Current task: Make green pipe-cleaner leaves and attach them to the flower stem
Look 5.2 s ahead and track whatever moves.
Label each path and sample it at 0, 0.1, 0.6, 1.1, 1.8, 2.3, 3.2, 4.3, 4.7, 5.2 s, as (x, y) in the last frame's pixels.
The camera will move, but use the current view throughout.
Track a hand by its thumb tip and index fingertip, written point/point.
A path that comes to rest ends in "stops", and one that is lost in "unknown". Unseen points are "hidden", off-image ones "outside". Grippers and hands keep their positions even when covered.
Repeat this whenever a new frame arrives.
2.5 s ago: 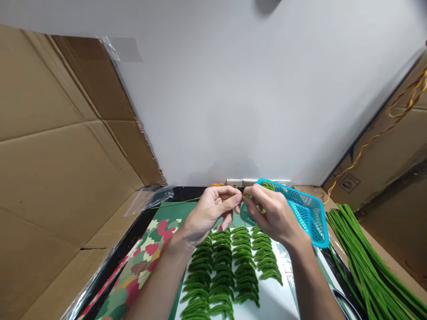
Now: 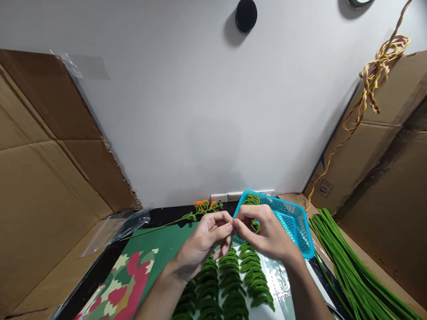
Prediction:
curved green pipe-cleaner leaf: (228, 226) (224, 231) (220, 229) (222, 235) (221, 221) (216, 221) (221, 221) (234, 210) (234, 212) (233, 214)
left hand: (238, 224)/(231, 233) (238, 228)/(231, 237) (225, 212)/(228, 237) (231, 229)/(231, 236) (233, 217)/(229, 228) (229, 213)/(229, 228) (230, 222)/(234, 222) (242, 221)/(232, 240) (241, 224)/(236, 235) (242, 224)/(236, 242)
right hand: (234, 223)/(240, 237) (233, 224)/(242, 240) (233, 218)/(232, 231) (231, 221)/(235, 235) (233, 218)/(233, 229) (233, 214)/(230, 225) (234, 212)/(237, 225) (229, 210)/(229, 209) (231, 209)/(231, 207) (232, 208)/(231, 204)

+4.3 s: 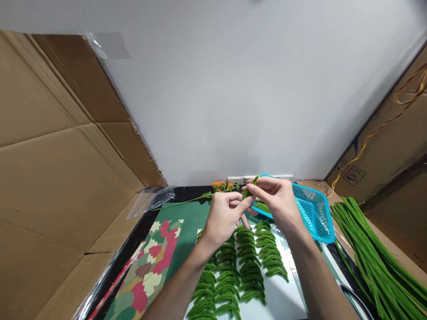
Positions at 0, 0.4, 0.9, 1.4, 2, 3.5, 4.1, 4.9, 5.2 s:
left hand: (260, 198)/(248, 214) (258, 200)/(253, 210) (259, 200)/(253, 216) (257, 199)/(254, 216) (255, 198)/(251, 215) (236, 208)/(237, 211) (234, 214)/(240, 214) (229, 223)/(235, 230) (234, 215)/(240, 213)
right hand: (246, 186)/(246, 186) (249, 185)/(249, 184) (250, 185)/(248, 181) (244, 192)/(243, 187) (249, 183)/(244, 187) (246, 209)/(245, 214) (252, 212)/(246, 217) (251, 216)/(252, 225) (255, 208)/(251, 213)

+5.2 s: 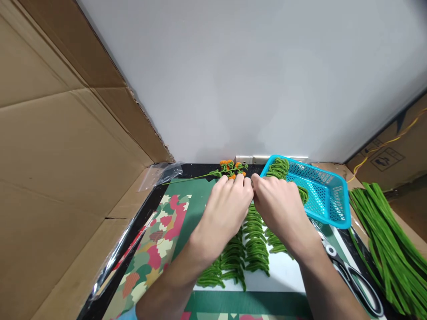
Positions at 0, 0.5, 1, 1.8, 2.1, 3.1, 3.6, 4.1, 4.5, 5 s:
curved green pipe-cleaner leaf: hidden hidden (249, 156) (264, 168) (267, 168) (262, 170) (271, 167) (313, 216) (305, 265) (295, 260)
left hand: (239, 194)/(246, 192) (241, 184)/(245, 190) (244, 168)/(238, 177) (261, 174)/(255, 188) (266, 177)/(259, 192) (258, 175)/(256, 194) (263, 178)/(259, 191) (306, 220)/(292, 235) (289, 261)/(283, 270) (280, 260)/(285, 258)
right hand: (262, 188)/(258, 193) (265, 184)/(256, 189) (252, 165)/(259, 164) (276, 155)/(271, 181) (280, 156)/(273, 177) (263, 168)/(259, 162) (273, 165)/(272, 159) (322, 220)/(322, 212) (311, 267)/(302, 264) (303, 262)/(295, 258)

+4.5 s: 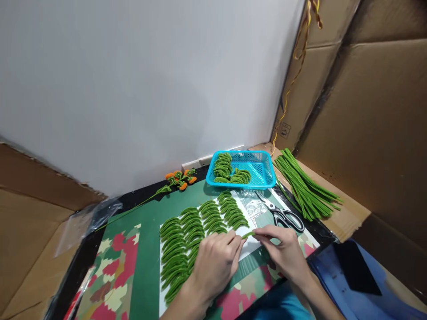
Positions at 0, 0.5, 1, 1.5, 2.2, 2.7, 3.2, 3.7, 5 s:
left hand: (240, 239)/(238, 249) (239, 243)/(242, 239) (238, 240)/(239, 237) (237, 237)/(240, 237) (238, 237)/(241, 240) (254, 259)/(261, 254) (252, 263)/(258, 256) (231, 247)/(227, 225) (261, 236)/(268, 262)
right hand: (257, 233)/(250, 236) (255, 233)/(249, 234) (254, 231)/(251, 233) (253, 230)/(252, 235) (253, 232)/(253, 233) (285, 190)/(288, 192) (290, 178)/(292, 183) (264, 219)/(260, 214) (268, 213)/(268, 208)

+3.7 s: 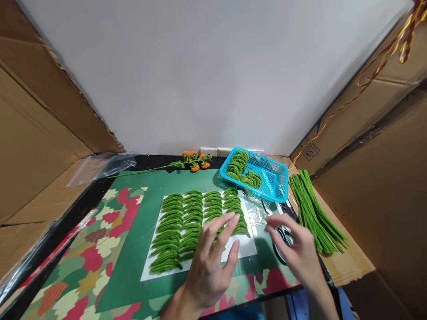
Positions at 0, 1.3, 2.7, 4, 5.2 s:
green pipe cleaner: hidden (267, 213) (272, 233) (263, 239) (232, 208)
black and white scissors: (278, 226) (278, 226) (278, 226) (278, 226) (277, 241)
left hand: (230, 241)/(237, 219) (264, 243)/(262, 270) (259, 250)/(259, 275) (247, 259)/(243, 280) (216, 231)/(210, 252)
right hand: (271, 228)/(268, 222) (278, 223)/(277, 218) (285, 218)/(284, 212) (291, 225)/(286, 221) (288, 263)/(273, 264)

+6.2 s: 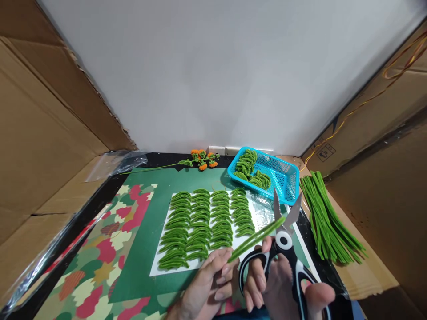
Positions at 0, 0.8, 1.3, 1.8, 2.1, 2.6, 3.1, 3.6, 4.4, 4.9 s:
green pipe cleaner: (258, 238) (261, 247) (274, 255) (266, 253) (260, 250) (265, 250) (271, 248) (280, 247) (272, 225) (248, 177)
cut green pipe-cleaner piece: hidden hidden hidden hidden hidden (270, 258) (273, 254) (281, 249) (271, 253) (271, 253)
black and white scissors: (284, 248) (293, 250) (297, 253) (301, 256) (292, 251) (297, 258) (318, 249) (304, 243) (300, 230) hidden
left hand: (227, 254)/(225, 264) (226, 261)/(220, 272) (236, 272)/(230, 287) (231, 267)/(221, 288) (226, 265)/(216, 282) (234, 267)/(224, 289) (256, 270)/(248, 295) (272, 265)/(271, 280) (251, 242)/(256, 241) (235, 170)/(231, 186)
right hand: (327, 294)/(262, 248) (312, 289)/(271, 260) unknown

